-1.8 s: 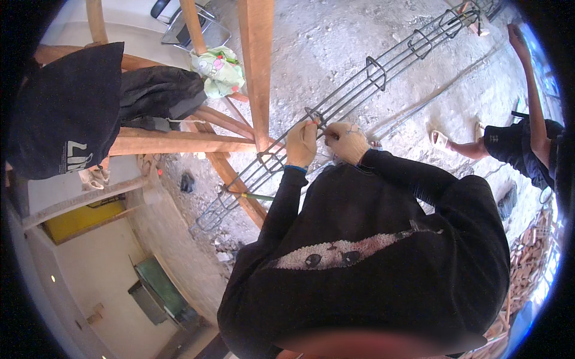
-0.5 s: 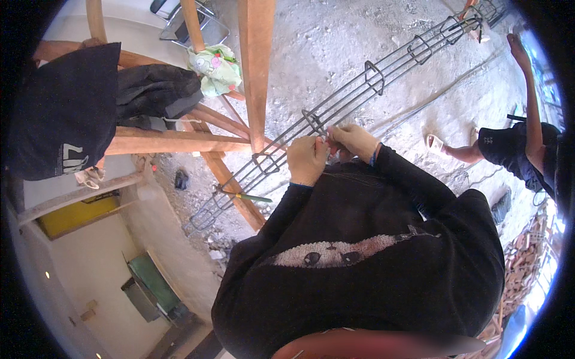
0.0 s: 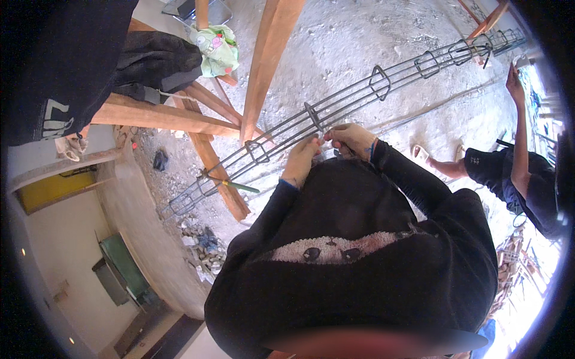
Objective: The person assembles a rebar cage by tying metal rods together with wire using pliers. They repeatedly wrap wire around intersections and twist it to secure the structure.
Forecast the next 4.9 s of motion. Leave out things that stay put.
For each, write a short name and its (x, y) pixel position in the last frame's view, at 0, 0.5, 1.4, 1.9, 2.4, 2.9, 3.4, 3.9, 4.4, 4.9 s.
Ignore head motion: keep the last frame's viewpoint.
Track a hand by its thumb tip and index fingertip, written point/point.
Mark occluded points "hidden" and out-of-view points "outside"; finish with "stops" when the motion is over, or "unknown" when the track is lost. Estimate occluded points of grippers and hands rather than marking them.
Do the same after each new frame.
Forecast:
thin tie wire: (322, 138) (328, 136) (322, 132) (327, 132) (332, 128) (334, 129) (328, 127) (330, 125) (334, 125) (327, 115)
left hand: (315, 140)/(317, 138) (322, 136)/(327, 136) (316, 135)/(322, 132) (320, 130)/(325, 126) (326, 128)/(330, 126) (326, 129)/(331, 125) (324, 131)/(329, 127) (326, 130)/(330, 124) (331, 128)/(331, 120) (332, 128)/(335, 128)
right hand: (332, 140)/(329, 141) (331, 135)/(333, 140) (327, 131)/(326, 127) (336, 141)/(334, 135) (340, 131)/(339, 133) (342, 136)/(334, 120) (338, 138)/(332, 124) (335, 126)/(332, 123) (334, 124)/(336, 127) (323, 94)/(326, 103)

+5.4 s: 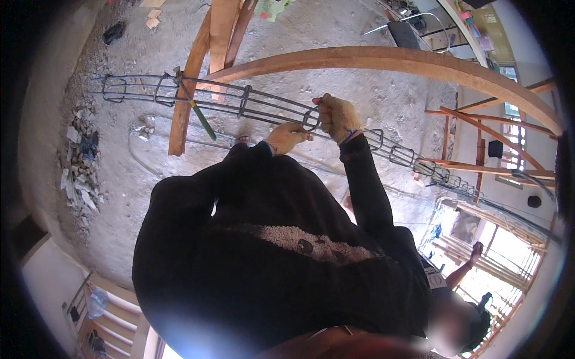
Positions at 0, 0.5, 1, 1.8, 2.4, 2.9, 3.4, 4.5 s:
thin tie wire: (314, 121) (321, 139) (320, 134) (299, 122) hidden hidden hidden (286, 136)
left hand: (308, 137)/(308, 138) (308, 127)/(310, 133) (305, 117)/(307, 118) (298, 130)/(301, 130) (290, 142)/(289, 134) (287, 140)/(290, 126) (276, 117)/(292, 126) (281, 157)/(276, 150)
right hand: (325, 97)/(316, 102) (336, 154)/(325, 156) (345, 145)/(332, 145) (299, 112)/(295, 107) (278, 118)/(281, 115) (267, 101)/(268, 102) (271, 143)/(273, 134) (292, 127)/(282, 130)

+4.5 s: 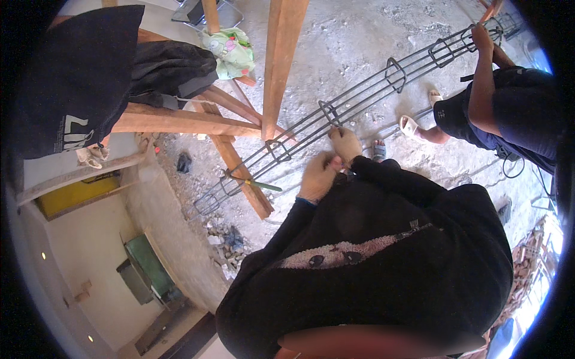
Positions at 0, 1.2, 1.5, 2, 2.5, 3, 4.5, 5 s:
thin tie wire: (334, 139) (342, 139) (347, 142) (348, 135) (336, 133) (342, 122) (350, 137) (348, 122)
left hand: (338, 161)/(334, 157) (332, 155)/(331, 144) (340, 140)/(349, 138) (352, 143)/(356, 147) (332, 144)/(338, 143) (338, 128)/(344, 128) (340, 133)/(344, 129) (345, 122)/(350, 122)
right hand: (332, 128)/(333, 134) (348, 139)/(349, 144) (350, 149)/(351, 153) (347, 131)/(353, 134) (334, 131)/(342, 129) (339, 128)/(342, 124) (347, 130)/(345, 137) (341, 118)/(343, 126)

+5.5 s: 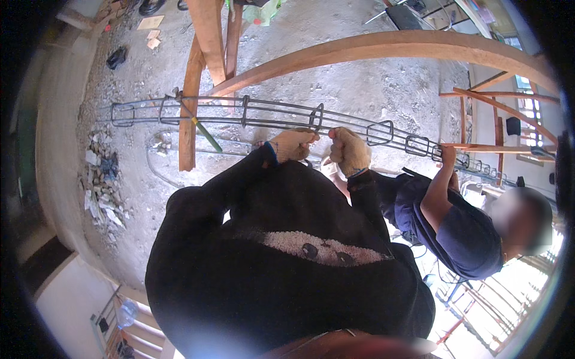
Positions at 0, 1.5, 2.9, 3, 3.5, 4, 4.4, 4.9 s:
green-handled pliers: (199, 126) (199, 126) (358, 183) (351, 190) (357, 192) (332, 186) (337, 174) (342, 181)
left hand: (311, 135)/(316, 138) (322, 131)/(315, 133) (328, 197)/(329, 190) (323, 185)/(324, 178) (329, 190)/(328, 190) (299, 147)/(303, 154) (295, 131)/(298, 132) (300, 167)/(305, 175)
right hand: (338, 131)/(332, 136) (327, 143)/(318, 146) (342, 170)/(336, 151) (342, 181)/(333, 172) (347, 195)/(340, 193) (325, 196)/(324, 176) (331, 194)/(327, 173) (342, 204)/(336, 184)

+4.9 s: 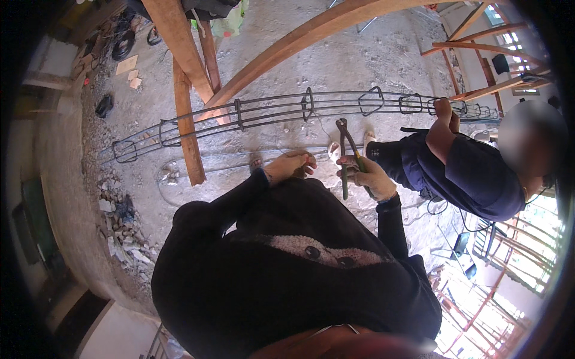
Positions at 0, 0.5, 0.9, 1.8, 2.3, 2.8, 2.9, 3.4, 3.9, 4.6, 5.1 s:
green-handled pliers: (348, 154) (325, 147) (323, 146) (316, 146) (324, 145) (323, 143) (324, 142) (321, 141) (315, 147) (311, 149) (310, 144)
left hand: (306, 154)/(313, 161) (304, 162)/(309, 169) (308, 173)/(315, 177) (297, 159)/(301, 165) (292, 125)/(298, 124) (314, 100)/(312, 117) (315, 99)/(312, 116) (296, 112)/(302, 121) (212, 177)/(223, 186) (320, 82)/(310, 79) (322, 83)/(312, 89)
right hand: (354, 177)/(343, 160) (341, 162)/(321, 150) (329, 164)/(319, 150) (320, 155)/(317, 147) (327, 158)/(323, 150) (323, 156)/(320, 149) (322, 155)/(319, 148) (323, 156)/(318, 149) (317, 156)/(313, 149) (308, 147)/(307, 146) (305, 148)/(304, 152)

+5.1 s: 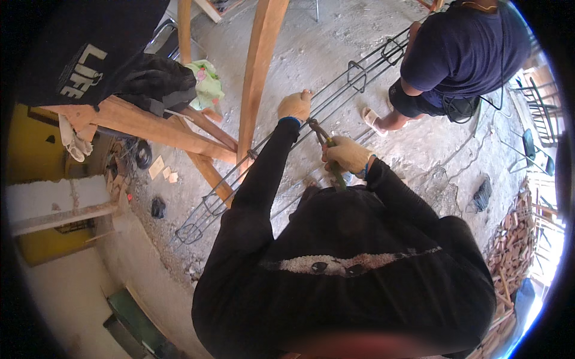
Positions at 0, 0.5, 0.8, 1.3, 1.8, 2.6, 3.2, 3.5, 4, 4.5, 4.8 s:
green-handled pliers: (327, 148) (329, 145) (333, 147) (337, 152) (345, 148) (346, 143) (344, 140) (342, 141) (341, 146) (344, 146) (346, 145)
left hand: (307, 90)/(305, 100) (308, 90)/(310, 99) (310, 89)/(313, 101) (315, 128)/(325, 135) (333, 119)/(340, 126) (321, 130)/(343, 137) (339, 137)/(345, 145) (339, 139)/(349, 147) (315, 131)/(345, 137) (340, 125)/(347, 129) (338, 128)/(350, 131)
right hand: (324, 155)/(326, 158) (324, 153)/(326, 156) (334, 141)/(329, 143) (343, 143)/(335, 143) (342, 169)/(357, 146) (356, 166)/(356, 154) (360, 155)/(356, 147) (355, 157)/(355, 148) (346, 156)/(342, 158) (349, 170)/(353, 140) (355, 167)/(359, 140)

